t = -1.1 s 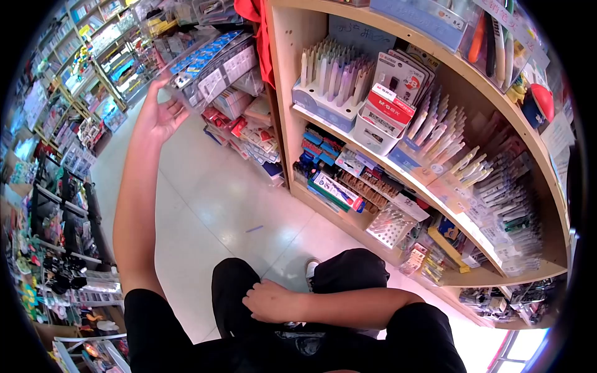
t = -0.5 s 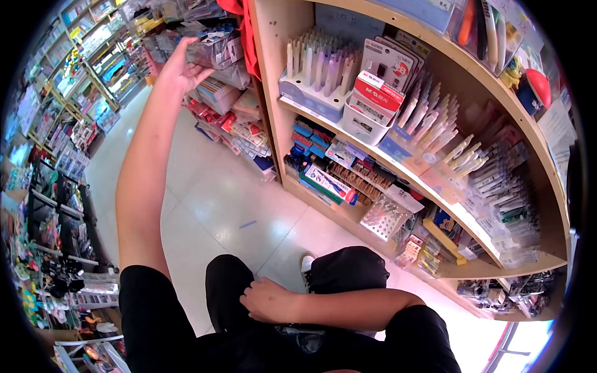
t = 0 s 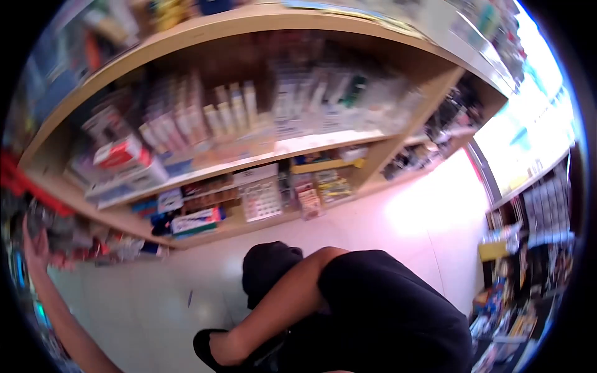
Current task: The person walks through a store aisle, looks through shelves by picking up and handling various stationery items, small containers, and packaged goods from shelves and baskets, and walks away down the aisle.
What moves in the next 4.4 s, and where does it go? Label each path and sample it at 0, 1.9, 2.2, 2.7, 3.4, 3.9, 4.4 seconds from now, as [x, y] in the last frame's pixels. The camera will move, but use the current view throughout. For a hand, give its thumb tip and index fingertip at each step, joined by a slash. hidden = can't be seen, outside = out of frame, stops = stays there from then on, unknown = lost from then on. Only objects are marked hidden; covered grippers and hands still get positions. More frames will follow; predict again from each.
right hand: [234, 359]/[231, 353] [469, 268]/[467, 278] [484, 269]/[476, 272] [518, 245]/[514, 251] [528, 218]/[527, 222] [523, 186]/[522, 189] [517, 168]/[517, 172]

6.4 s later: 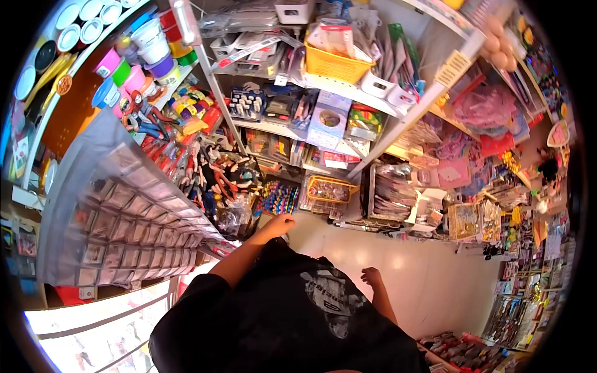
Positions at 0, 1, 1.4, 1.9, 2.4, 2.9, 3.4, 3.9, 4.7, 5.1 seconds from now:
red and white stationery package: [332, 39] [320, 35] [316, 37] [317, 35] [339, 37] [336, 36] [336, 26] [328, 23] [320, 15] [320, 15]
left hand: [294, 223]/[292, 224] [262, 202]/[263, 204] [280, 167]/[280, 169] [277, 178]/[277, 179] [262, 187]/[262, 189] [267, 191]/[267, 192] [263, 192]/[263, 194] [264, 192]/[264, 193] [265, 187]/[265, 188] [254, 181]/[254, 182]
right hand: [361, 270]/[360, 272] [313, 39]/[333, 16] [312, 40]/[317, 21] [319, 33]/[320, 28] [341, 26]/[350, 19] [340, 29]/[375, 17] [338, 32]/[375, 21] [338, 27]/[360, 7] [326, 30]/[314, 25] [316, 37]/[313, 33]

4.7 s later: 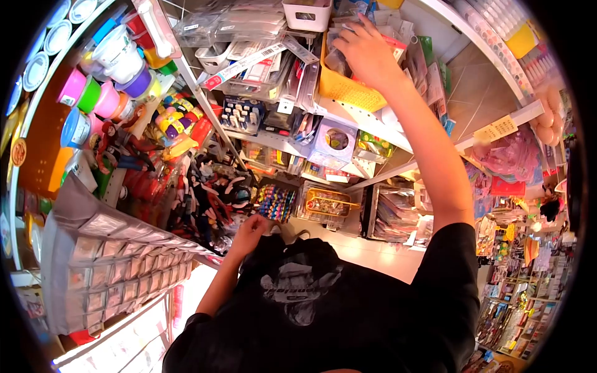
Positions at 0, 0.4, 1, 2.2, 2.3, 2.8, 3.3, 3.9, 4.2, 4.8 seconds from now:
translucent gray plastic case: [337, 60] [337, 60] [337, 60] [340, 46] [339, 47] [347, 46] [339, 47] [337, 48] [338, 47] [348, 46]
left hand: [265, 225]/[265, 225] [252, 219]/[253, 219] [253, 214]/[253, 214] [257, 212]/[256, 212] [257, 212]/[256, 212] [256, 213]/[255, 213] [255, 214]/[254, 212] [252, 214]/[251, 214] [279, 182]/[275, 183] [350, 58]/[330, 30]
right hand: [352, 47]/[337, 37] [337, 54]/[333, 47] [364, 32]/[364, 29] [343, 37]/[338, 21] [342, 40]/[338, 23] [352, 45]/[359, 30] [340, 46]/[344, 26] [338, 46]/[347, 28] [337, 50]/[343, 27] [352, 57]/[349, 31]

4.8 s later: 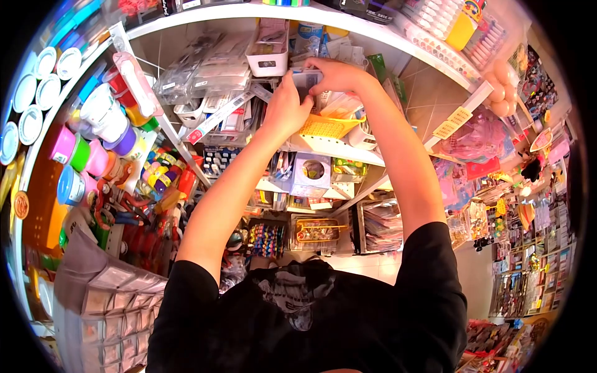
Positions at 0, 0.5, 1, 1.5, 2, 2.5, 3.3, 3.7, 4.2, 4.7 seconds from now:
red and white stationery package: [340, 104] [340, 104] [336, 100] [341, 92] [335, 89] [335, 87] [330, 86] stops
translucent gray plastic case: [307, 86] [310, 84] [309, 88] [314, 88] [309, 85] [307, 84] [304, 71] [304, 73] [302, 73] [299, 70]
left hand: [310, 96]/[290, 73] [315, 94]/[296, 72] [310, 97]/[292, 76] [312, 100]/[294, 74] [310, 96]/[290, 73] [303, 100]/[288, 65] [313, 103]/[319, 86] stops
right hand: [313, 93]/[306, 70] [318, 88]/[305, 66] [336, 97]/[337, 78] [356, 82]/[350, 73] [347, 79]/[342, 67] [332, 86]/[357, 75] [327, 85]/[331, 70] [327, 85]/[329, 70] [324, 80]/[331, 61] [324, 75]/[328, 69]

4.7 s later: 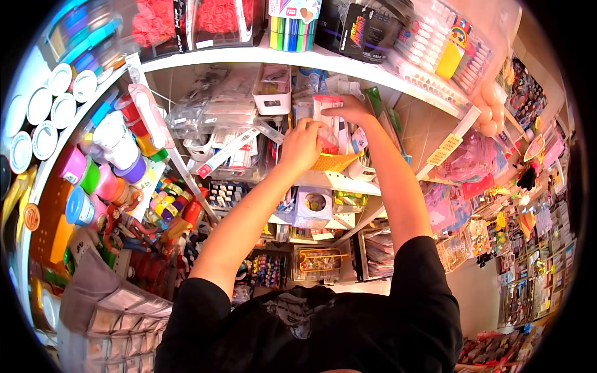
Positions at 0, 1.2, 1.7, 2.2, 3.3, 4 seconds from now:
red and white stationery package: [327, 122] [339, 125] [344, 127] [353, 125] [343, 130] [345, 129]
translucent gray plastic case: [303, 110] [306, 124] stops
left hand: [318, 142]/[321, 127] [340, 133]/[323, 104] [346, 129]/[328, 109] [351, 130]/[326, 110] [335, 193]/[330, 167] [283, 262]/[280, 272]
right hand: [325, 114]/[328, 107] [344, 121]/[348, 106] [354, 140]/[352, 129] [357, 143]/[353, 134] [356, 130]/[367, 112] [289, 245]/[290, 244]

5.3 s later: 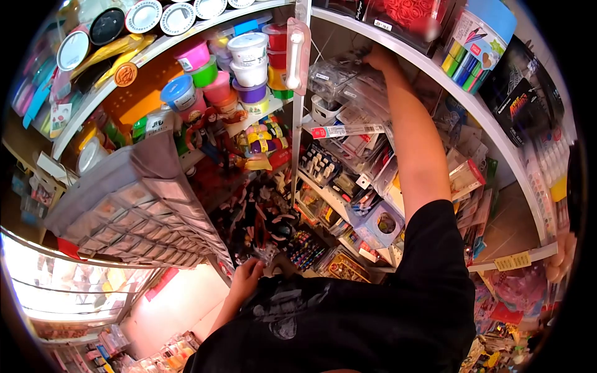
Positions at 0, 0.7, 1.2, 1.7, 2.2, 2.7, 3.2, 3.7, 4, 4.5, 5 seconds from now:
small clear bag with dark blue item: [353, 60] [360, 60] [346, 105] [327, 163] [332, 176] [317, 177] [356, 61] hidden hidden hidden hidden
left hand: [261, 263]/[262, 267] [275, 255]/[274, 259] [290, 229]/[292, 235] [314, 169]/[316, 168] [327, 194]/[332, 185] [309, 195]/[310, 191] [281, 220]/[287, 220] [253, 243]/[259, 244] [250, 241]/[255, 241] stops
right hand: [361, 59]/[371, 38] [364, 64]/[369, 51] [351, 102]/[349, 99] [340, 158]/[334, 151] [341, 157]/[335, 164] [327, 180]/[322, 177] [365, 62]/[367, 55] [343, 62]/[349, 59] [311, 59]/[318, 50] [315, 53]/[320, 55] [315, 79]/[316, 79]

